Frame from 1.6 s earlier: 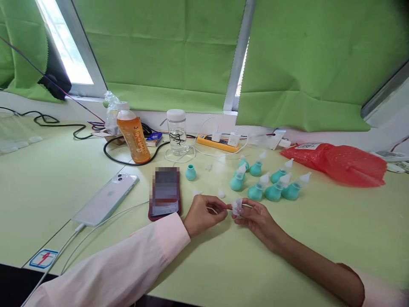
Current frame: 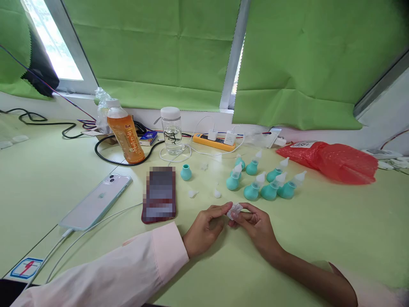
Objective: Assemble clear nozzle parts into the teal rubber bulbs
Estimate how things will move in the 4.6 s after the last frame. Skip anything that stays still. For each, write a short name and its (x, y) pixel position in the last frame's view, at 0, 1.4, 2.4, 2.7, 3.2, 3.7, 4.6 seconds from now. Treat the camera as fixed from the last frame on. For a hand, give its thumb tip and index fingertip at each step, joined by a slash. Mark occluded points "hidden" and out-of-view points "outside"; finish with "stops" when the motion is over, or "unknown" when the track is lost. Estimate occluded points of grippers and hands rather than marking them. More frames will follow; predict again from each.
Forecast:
teal rubber bulb: (235, 175) (235, 175) (236, 221) (239, 212) (243, 223) (237, 229) (237, 233)
clear nozzle tube: (235, 211) (223, 218) (219, 213) (221, 206) (227, 211) (218, 218) (220, 220)
left hand: (229, 222)/(236, 204) (235, 230)/(222, 218) (230, 216)/(223, 209) (223, 205)/(227, 197) (226, 207)/(225, 199) (218, 215)/(209, 223) (224, 213)/(216, 225)
right hand: (231, 218)/(232, 211) (245, 154)/(239, 150) (239, 228)/(234, 218) (236, 220)/(231, 209) (230, 223)/(233, 220) (229, 228)/(228, 224) (222, 231)/(223, 233)

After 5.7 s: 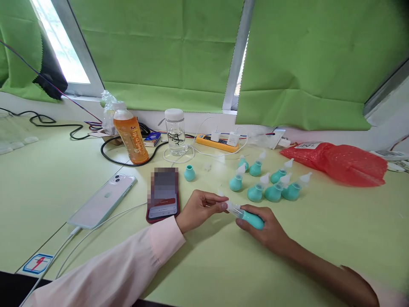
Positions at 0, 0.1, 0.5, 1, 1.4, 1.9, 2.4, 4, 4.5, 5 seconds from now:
teal rubber bulb: (253, 220) (254, 221) (254, 225) (251, 228) (252, 226) (254, 209) (271, 211) stops
teal rubber bulb: (189, 174) (189, 174) (189, 174) (189, 174) (189, 174) (189, 174) (189, 174) hidden (200, 181) (200, 181)
clear nozzle tube: (238, 211) (238, 212) (238, 217) (237, 221) (237, 219) (254, 195) (285, 215) stops
white nozzle tip: (228, 206) (229, 208) (230, 214) (229, 219) (226, 214) (253, 187) (291, 217) stops
white nozzle tip: (221, 194) (221, 194) (221, 194) (221, 194) (221, 194) (221, 194) (216, 197) hidden hidden (207, 192)
small clear valve piece: (208, 167) (208, 167) (208, 167) (208, 167) (208, 167) (208, 167) (208, 167) hidden (223, 186) (235, 210)
left hand: (231, 208)/(232, 203) (232, 209)/(233, 207) (233, 218)/(232, 218) (232, 223)/(231, 224) (234, 218)/(234, 216) (229, 220)/(232, 198) (228, 221)/(221, 202) (217, 215)/(212, 209) (222, 212)/(222, 205) (230, 216)/(231, 213)
right hand: (237, 221)/(236, 221) (239, 222)/(236, 219) (242, 227)/(238, 220) (242, 230)/(239, 225) (240, 229)/(237, 224) (250, 202)/(252, 193) (248, 198)/(247, 179) unknown

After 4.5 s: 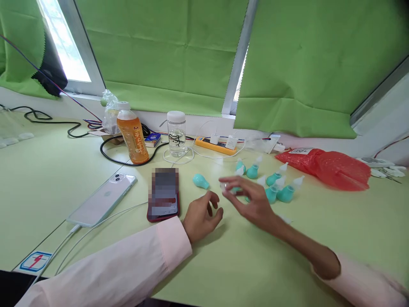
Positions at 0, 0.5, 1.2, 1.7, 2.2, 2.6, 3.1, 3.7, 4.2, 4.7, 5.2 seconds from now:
clear nozzle tube: hidden (230, 214) (227, 211) (223, 211) (224, 211) (225, 212) (224, 210) (223, 209) (226, 209) (225, 211) (226, 214)
small clear valve piece: (224, 186) (234, 209) (233, 212) (231, 209) (231, 210) (232, 211) (231, 209) (230, 209) (229, 209) hidden hidden
left hand: (222, 212)/(221, 204) (229, 215)/(229, 213) (229, 207)/(231, 210) (230, 220)/(230, 210) (231, 216)/(228, 209) (230, 218)/(231, 210) (231, 214)/(230, 209) (232, 213)/(231, 211) (233, 216)/(233, 207) (230, 211)/(229, 209) (230, 206)/(225, 212)
right hand: (224, 193)/(223, 192) (234, 207)/(233, 210) (236, 216)/(234, 216) (232, 214)/(231, 212) (233, 214)/(228, 214) (232, 215)/(232, 214) (235, 216)/(229, 213) (234, 219)/(226, 209) (232, 216)/(228, 205) (231, 220)/(227, 211) (230, 220)/(226, 212)

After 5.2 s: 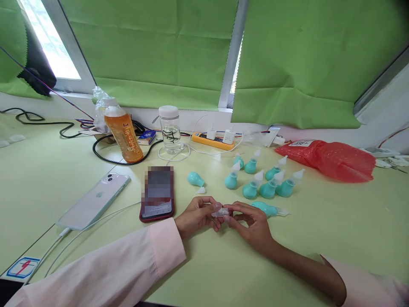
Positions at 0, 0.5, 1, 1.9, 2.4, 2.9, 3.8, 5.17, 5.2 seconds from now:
teal rubber bulb: (195, 179) (195, 179) (195, 179) (195, 179) (195, 179) (195, 179) (211, 189) (225, 198) (227, 198)
clear nozzle tube: (221, 212) (220, 213) (221, 212) (219, 214) (220, 212) (223, 230) (214, 214) (210, 206) (210, 206)
left hand: (224, 205)/(220, 211) (224, 205)/(217, 212) (224, 209)/(218, 213) (223, 206)/(217, 211) (226, 213)/(220, 210) (234, 241)/(229, 234) (226, 218)/(216, 218) (221, 206)/(221, 206) (221, 207)/(221, 208)
right hand: (226, 219)/(221, 210) (225, 219)/(220, 211) (226, 219)/(221, 212) (225, 219)/(221, 212) (227, 219)/(223, 209) (228, 207)/(219, 200) (219, 203)/(212, 203) (226, 206)/(232, 189) (227, 207)/(234, 187)

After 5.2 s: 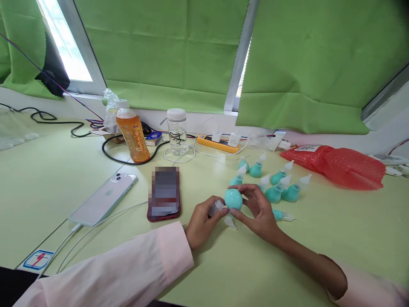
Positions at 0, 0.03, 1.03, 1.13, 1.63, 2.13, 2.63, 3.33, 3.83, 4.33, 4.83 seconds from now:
teal rubber bulb: (233, 200) (235, 200) (232, 226) (232, 226) (233, 222) (237, 211) (258, 214) (256, 217) (256, 218) (255, 220) (255, 230)
clear nozzle tube: (217, 207) (217, 207) (214, 217) (214, 217) (215, 220) (216, 212) (243, 204) (237, 213) (238, 216) (237, 220) (241, 220)
white nozzle tip: (229, 222) (229, 222) (229, 222) (229, 222) (229, 222) (229, 222) (229, 216) (229, 209) (230, 212) (227, 216) (230, 212)
left hand: (228, 208)/(228, 208) (228, 208)/(228, 210) (212, 195)/(212, 211) (213, 195)/(212, 211) (214, 199)/(213, 216) (210, 194)/(217, 199) (229, 214)/(231, 216) (231, 209)/(232, 206) (233, 215)/(233, 211) (231, 215)/(232, 215) (241, 221)/(243, 212)
right hand: (233, 208)/(239, 191) (234, 209)/(242, 190) (225, 231)/(231, 228) (224, 230)/(228, 229) (220, 228)/(230, 220) (224, 218)/(228, 207) (244, 213)/(251, 208) (241, 220)/(244, 215) (242, 223)/(247, 218) (241, 226)/(247, 220) (244, 225)/(248, 223)

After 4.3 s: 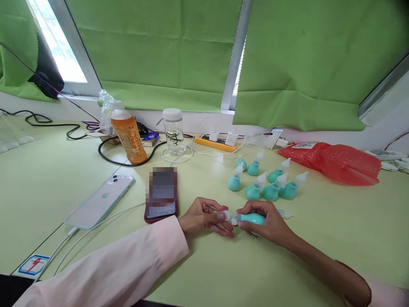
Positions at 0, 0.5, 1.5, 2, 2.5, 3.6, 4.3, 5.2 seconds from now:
teal rubber bulb: (266, 212) (266, 212) (262, 208) (254, 223) (247, 225) (249, 212) (244, 231) (245, 228)
teal rubber bulb: (253, 219) (253, 229) (200, 169) stops
clear nozzle tube: (283, 214) (283, 214) (279, 225) (277, 231) (272, 229) (274, 224) (232, 222) (229, 222)
clear nozzle tube: (235, 219) (238, 220) (200, 159) stops
white nozzle tip: (288, 215) (288, 215) hidden hidden hidden (293, 233) (224, 214) (219, 218)
white nozzle tip: (224, 216) (227, 212) hidden hidden hidden (200, 154) stops
teal bulb with nozzle: (241, 165) (241, 165) (241, 165) (241, 165) hidden (216, 179) (215, 183) (215, 183)
left hand: (228, 215)/(229, 215) (237, 221)/(239, 211) (210, 159)/(202, 146) (248, 159)/(250, 158) unknown
right hand: (237, 226)/(244, 220) (240, 225)/(245, 223) (271, 216)/(262, 205) (260, 235)/(247, 213) (258, 233)/(254, 221) (263, 217)/(244, 201) (240, 231)/(242, 229) (231, 230)/(227, 222)

